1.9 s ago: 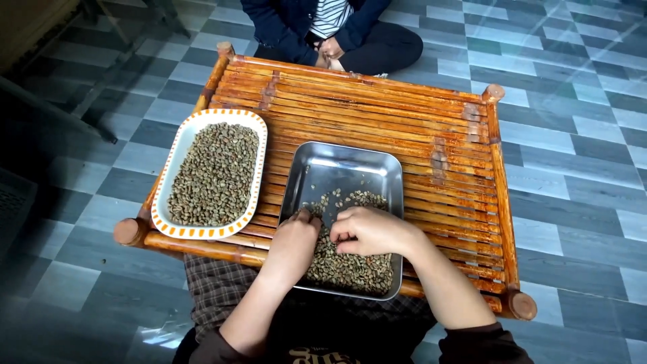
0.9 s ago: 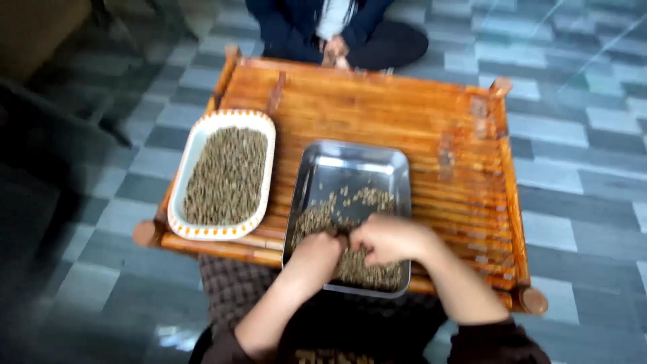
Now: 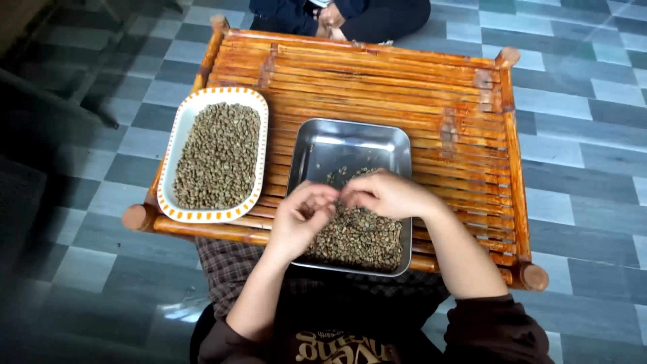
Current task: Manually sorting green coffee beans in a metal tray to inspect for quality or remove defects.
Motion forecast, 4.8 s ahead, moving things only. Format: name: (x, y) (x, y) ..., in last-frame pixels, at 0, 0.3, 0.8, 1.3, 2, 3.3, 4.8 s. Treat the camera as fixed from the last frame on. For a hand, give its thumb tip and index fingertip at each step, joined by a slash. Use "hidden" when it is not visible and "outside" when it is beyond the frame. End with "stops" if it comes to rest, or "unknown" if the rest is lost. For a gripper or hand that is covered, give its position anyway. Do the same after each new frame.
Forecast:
left hand: (332, 210)/(337, 195) (320, 197)/(318, 178) (297, 191)/(298, 173) (278, 181)/(280, 177) (278, 182)/(283, 181) (331, 211)/(332, 201) (342, 210)/(342, 208)
right hand: (360, 197)/(348, 204) (340, 188)/(331, 187) (341, 198)/(320, 183) (351, 182)/(343, 182) (338, 203)/(329, 201) (356, 202)/(351, 204) (364, 210)/(360, 209)

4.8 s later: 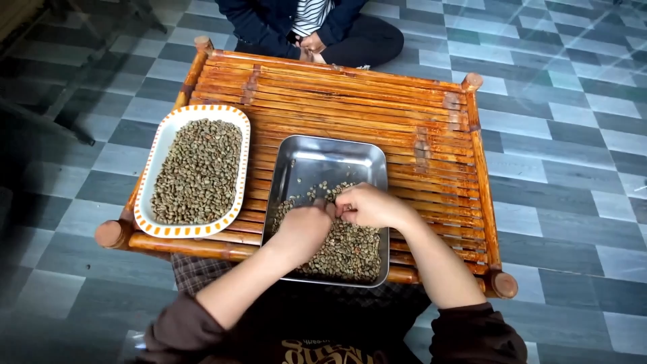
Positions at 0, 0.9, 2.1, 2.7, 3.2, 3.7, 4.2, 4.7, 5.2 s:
pile of green coffee beans: (342, 248) (340, 248) (328, 241) (323, 247) (342, 239) (339, 244) (331, 238) (342, 243) (334, 241)
left hand: (323, 219)/(323, 217) (313, 212)/(315, 208) (232, 178)/(274, 163) (244, 183)/(238, 166) (327, 250)/(333, 240) (299, 236)/(315, 226) (295, 215)/(293, 215) (331, 246)/(335, 238) (306, 224)/(315, 223)
right hand: (345, 218)/(341, 218) (324, 207)/(314, 197) (345, 197)/(342, 197) (339, 223)/(336, 223) (351, 191)/(349, 194) (338, 197)/(333, 195) (345, 185)/(340, 192) (332, 202)/(329, 200) (347, 194)/(335, 192)

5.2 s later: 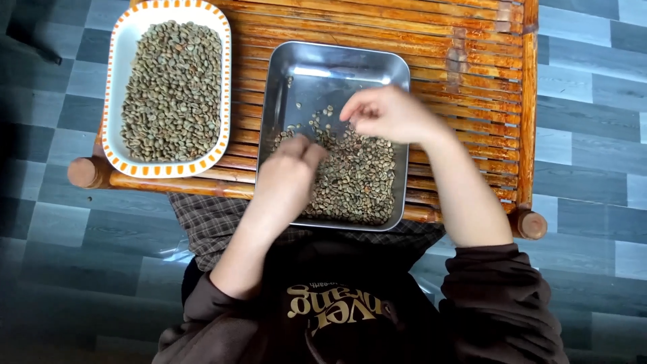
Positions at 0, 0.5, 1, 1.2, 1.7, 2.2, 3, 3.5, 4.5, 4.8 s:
pile of green coffee beans: (344, 180) (343, 183) (339, 186) (339, 183) (340, 189) (348, 196) (328, 183) (343, 187) (350, 190) (350, 190)
left hand: (311, 159)/(322, 158) (297, 155)/(313, 143) (303, 148)/(315, 132) (303, 151)/(317, 130) (314, 148)/(313, 125) (298, 134)/(321, 138) (266, 123)/(266, 114) (321, 183)/(323, 174) (324, 189)/(335, 184) (323, 181)/(330, 175)
right hand: (362, 123)/(347, 120) (347, 138)/(342, 139) (342, 150)/(340, 143) (344, 148)/(344, 146) (344, 144)/(347, 142) (339, 146)/(328, 153) (334, 163)/(323, 161) (355, 146)/(354, 147) (359, 153)/(354, 148) (356, 153)/(352, 149)

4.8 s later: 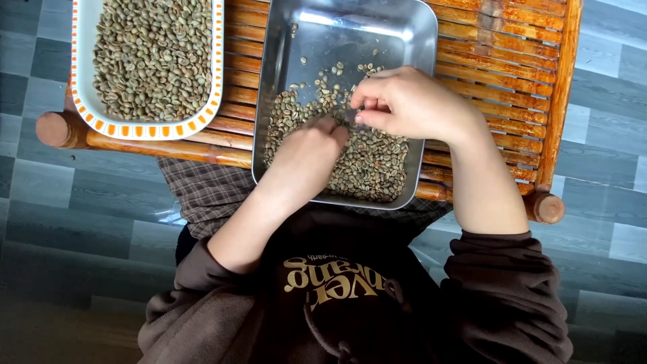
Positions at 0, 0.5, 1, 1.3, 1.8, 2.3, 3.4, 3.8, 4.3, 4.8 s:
pile of green coffee beans: (354, 157) (342, 164) (342, 168) (344, 170) (338, 182) (326, 169) (335, 167) (335, 167) (335, 167) (338, 173)
single green coffee bean: hidden hidden hidden hidden hidden hidden (347, 83) (336, 86) (328, 103) hidden
left hand: (324, 146)/(332, 139) (297, 131)/(303, 114) (309, 145)/(309, 131) (306, 148)/(312, 138) (295, 144)/(307, 132) (210, 84)/(223, 71) (232, 70)/(227, 44) (291, 99)/(299, 97) (325, 111)/(320, 116) (294, 106)/(287, 105)
right hand: (363, 116)/(358, 110) (336, 139)/(322, 139) (337, 139)/(336, 137) (351, 133)/(344, 133) (329, 161)/(321, 155) (332, 147)/(323, 150) (354, 83)/(342, 78) (342, 84)/(332, 79) (332, 103)/(332, 100) (324, 136)/(317, 136)

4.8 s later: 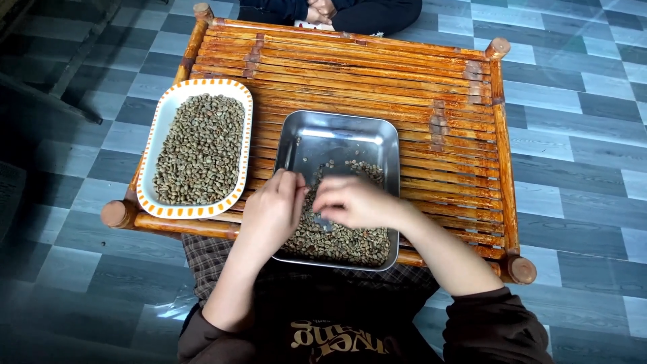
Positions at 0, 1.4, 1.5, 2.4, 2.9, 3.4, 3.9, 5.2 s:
left hand: (302, 189)/(297, 189) (324, 197)/(322, 190) (324, 196)/(322, 193) (254, 173)/(244, 165) (301, 197)/(300, 189) (314, 204)/(318, 197) (312, 198)/(318, 197) (310, 207)/(316, 205)
right hand: (325, 211)/(320, 212) (325, 192)/(321, 175) (325, 193)/(321, 176) (336, 206)/(333, 204) (344, 194)/(340, 192) (347, 185)/(344, 185) (342, 183)/(341, 183) (335, 193)/(329, 192)

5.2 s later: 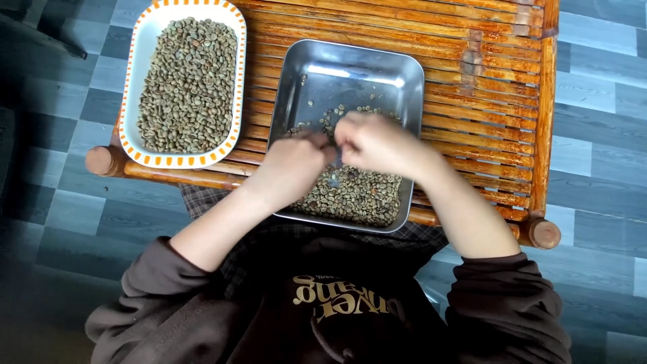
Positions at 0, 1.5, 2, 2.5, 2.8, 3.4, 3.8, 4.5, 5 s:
left hand: (321, 160)/(328, 157) (304, 155)/(324, 142) (311, 145)/(330, 150) (224, 124)/(231, 112) (237, 126)/(245, 118) (316, 143)/(323, 142) (325, 138)/(329, 133) (339, 134)/(339, 134) (317, 129)/(326, 126)
right hand: (351, 145)/(344, 143) (343, 165)/(350, 162) (333, 161)/(327, 167) (339, 147)/(329, 144) (339, 155)/(329, 154) (340, 137)/(336, 132) (350, 110)/(319, 110) (353, 134)/(325, 102) (345, 136)/(324, 115)

